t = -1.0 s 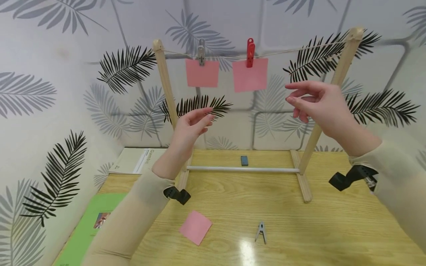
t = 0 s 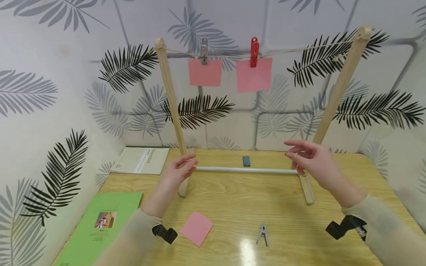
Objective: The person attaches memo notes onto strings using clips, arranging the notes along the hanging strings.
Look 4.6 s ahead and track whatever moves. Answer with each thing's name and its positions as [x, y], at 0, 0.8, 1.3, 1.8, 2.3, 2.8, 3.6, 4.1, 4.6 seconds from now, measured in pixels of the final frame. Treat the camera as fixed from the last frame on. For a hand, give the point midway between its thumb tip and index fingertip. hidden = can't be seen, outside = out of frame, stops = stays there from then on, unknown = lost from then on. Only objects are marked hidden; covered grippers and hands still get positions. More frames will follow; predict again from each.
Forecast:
left hand: [197, 157] [196, 179] [193, 191] [191, 197] [191, 204] [190, 210] [192, 217] stops
right hand: [280, 147] [272, 180] [268, 198] [265, 208] [264, 215] [262, 222] [259, 226] [262, 226] [263, 222]

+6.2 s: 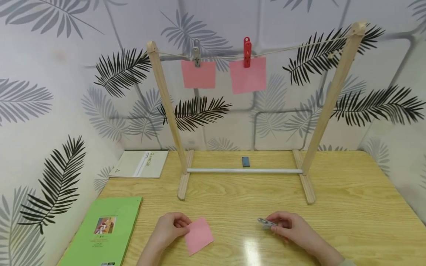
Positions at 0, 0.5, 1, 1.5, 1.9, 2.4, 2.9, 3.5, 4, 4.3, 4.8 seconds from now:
pink memo note: [198, 236] [202, 229] [209, 226] [216, 214] [220, 208] [221, 197] [223, 189] [235, 179] [247, 177] [253, 174] [261, 167]
grey clothespin clip: [268, 223] [274, 218] [280, 217] [283, 213] [287, 209] [293, 201] [297, 196] [303, 185] [307, 177] [309, 169] [315, 155]
left hand: [194, 220] [194, 217] [201, 214] [208, 204] [210, 201] [210, 195] [214, 189] [224, 181] [235, 177] [241, 175] [247, 169]
right hand: [265, 218] [271, 215] [277, 213] [279, 208] [283, 204] [288, 198] [292, 191] [298, 178] [303, 169] [305, 163] [310, 151]

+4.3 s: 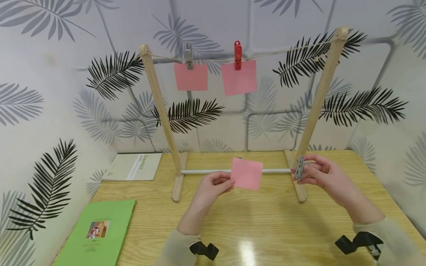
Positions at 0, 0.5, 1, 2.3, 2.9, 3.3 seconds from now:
pink memo note: [246, 174] [253, 167] [265, 150] [278, 108] [286, 98] [285, 90]
grey clothespin clip: [300, 168] [304, 154] [311, 130] [315, 74] [317, 47] [312, 32]
left hand: [234, 176] [240, 169] [249, 154] [261, 119] [268, 110] [268, 104]
right hand: [296, 162] [300, 150] [307, 128] [312, 74] [314, 46] [309, 32]

